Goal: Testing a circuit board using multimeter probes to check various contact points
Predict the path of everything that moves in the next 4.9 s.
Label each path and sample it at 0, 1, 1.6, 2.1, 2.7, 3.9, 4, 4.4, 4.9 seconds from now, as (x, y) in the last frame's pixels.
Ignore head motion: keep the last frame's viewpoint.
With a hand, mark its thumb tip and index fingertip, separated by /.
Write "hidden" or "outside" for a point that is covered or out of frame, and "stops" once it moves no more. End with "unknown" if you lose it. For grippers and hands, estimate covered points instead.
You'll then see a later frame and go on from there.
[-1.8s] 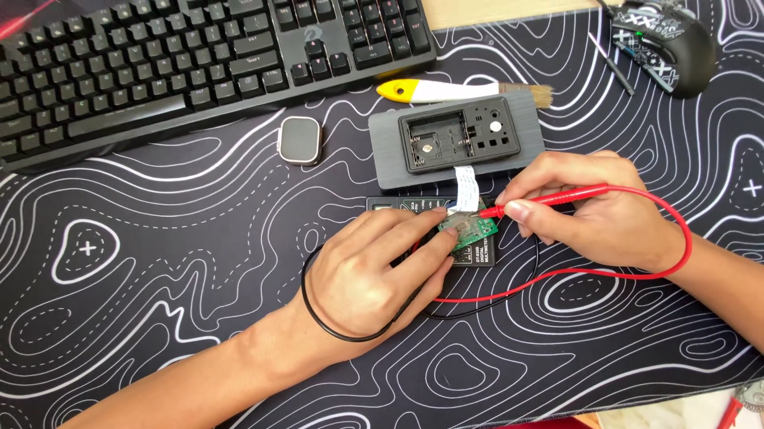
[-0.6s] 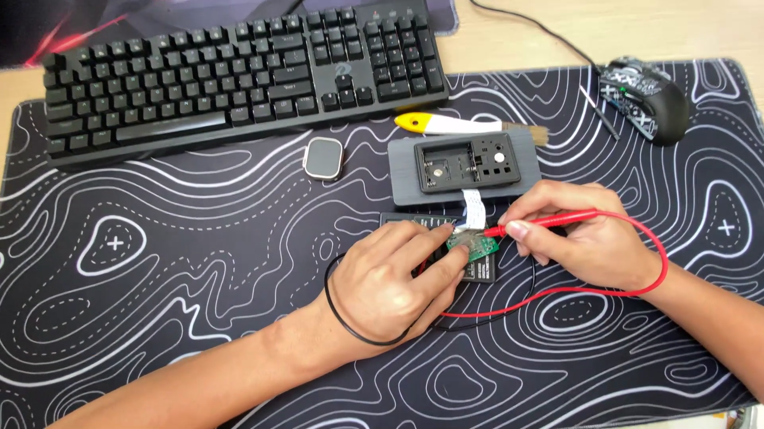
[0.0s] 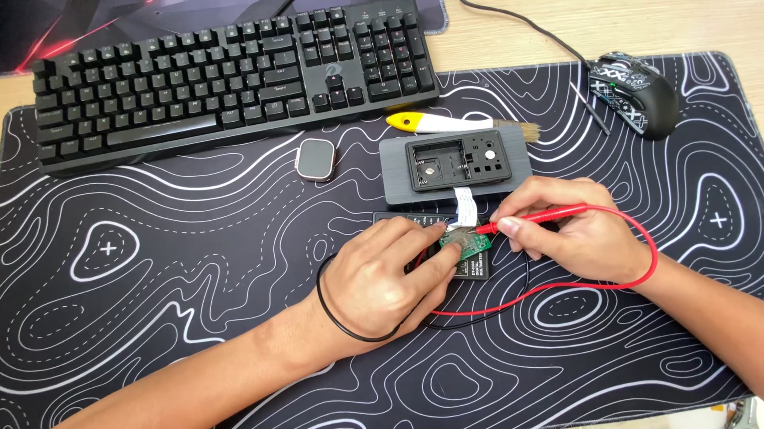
right hand: (501, 224)/(498, 223) (502, 222)/(498, 222) (508, 220)/(501, 218) (509, 218)/(508, 216) (505, 221)/(500, 220) (504, 225)/(496, 219) (505, 228)/(496, 216) (509, 226)/(496, 216) (521, 230)/(496, 211)

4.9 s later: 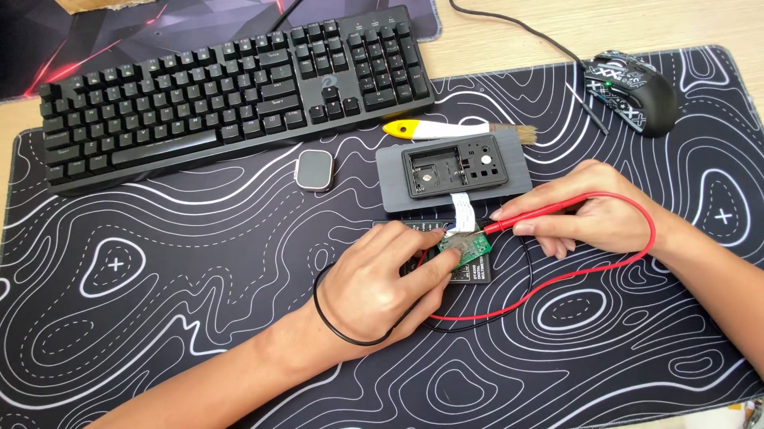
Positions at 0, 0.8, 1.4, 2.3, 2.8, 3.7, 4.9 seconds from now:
red multimeter probe: (532, 214) (532, 219) (531, 222) (533, 229) stops
right hand: (521, 234)/(495, 216) (519, 241)/(492, 220) (512, 245)/(488, 223) (500, 239)/(490, 225) (491, 247)/(488, 231) (494, 247)/(489, 235) (495, 240)/(490, 238)

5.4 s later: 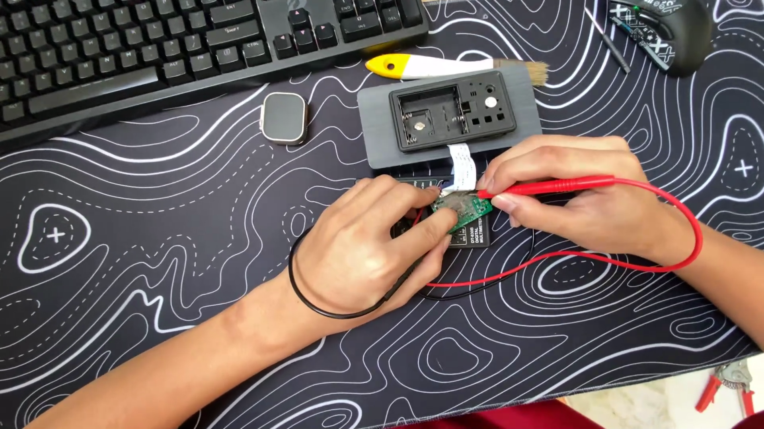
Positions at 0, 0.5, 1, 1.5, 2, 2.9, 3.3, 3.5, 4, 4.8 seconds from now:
red multimeter probe: (548, 187) (542, 186) (530, 184) (524, 180) (529, 193) (540, 197) (558, 185) (560, 184) (554, 186) (531, 241)
right hand: (493, 206)/(492, 194) (489, 204)/(489, 192) (481, 200)/(478, 191) (472, 203)/(474, 191) (479, 211)/(479, 196) (493, 207)/(490, 193) (504, 186)/(505, 186) (506, 186)/(507, 183) (501, 190)/(499, 185) (484, 230)/(479, 213)

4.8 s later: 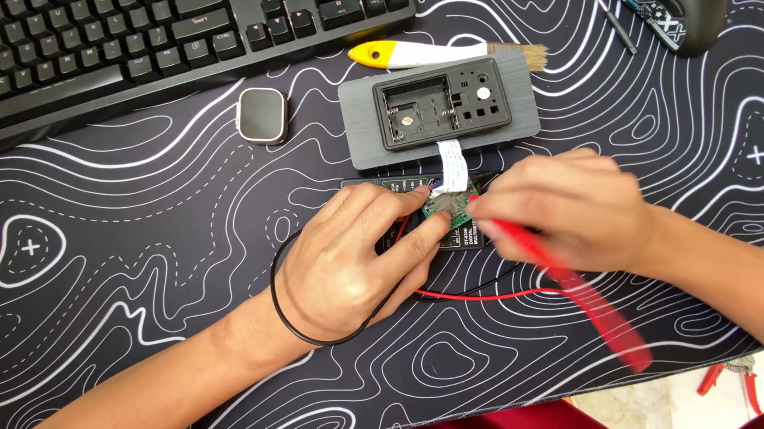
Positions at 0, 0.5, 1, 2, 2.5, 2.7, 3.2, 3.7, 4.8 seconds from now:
red multimeter probe: (528, 243) (551, 187) (545, 149) (537, 152) (547, 166) (549, 169) (547, 183) stops
black multimeter probe: (384, 299) (384, 300) (384, 298) (386, 296) (382, 298) (382, 298) (387, 289) (387, 284) (388, 279)
right hand: (477, 232)/(471, 214) (493, 194)/(487, 186) (503, 171)/(493, 160) (495, 175)/(481, 165) (499, 184)/(491, 172) (496, 192)/(492, 181) (495, 204)/(490, 187) (490, 202)/(490, 190) (491, 199)/(493, 188)

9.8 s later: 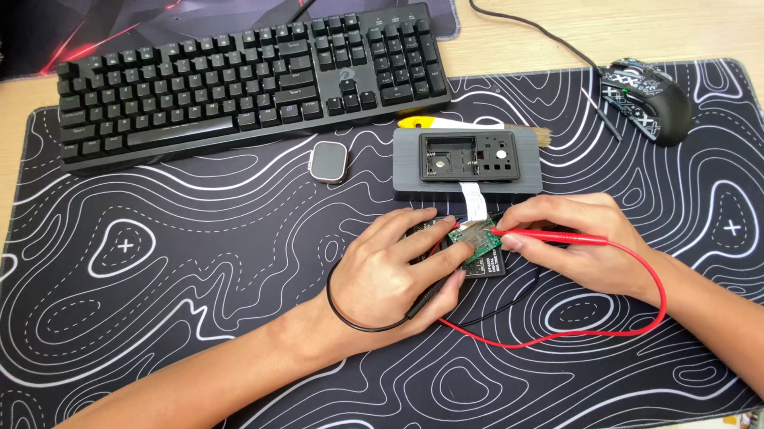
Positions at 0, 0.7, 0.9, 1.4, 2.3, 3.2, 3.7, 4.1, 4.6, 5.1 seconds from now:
black multimeter probe: (424, 298) (423, 294) (423, 295) (424, 292) (417, 304) (413, 292) (401, 275) (412, 286) (415, 289) (416, 292)
left hand: (459, 271)/(468, 249) (460, 267)/(468, 246) (464, 266)/(472, 242) (461, 264)/(467, 239) (463, 268)/(465, 245) (455, 267)/(465, 245) (441, 261)/(458, 244) (452, 267)/(458, 244) stops

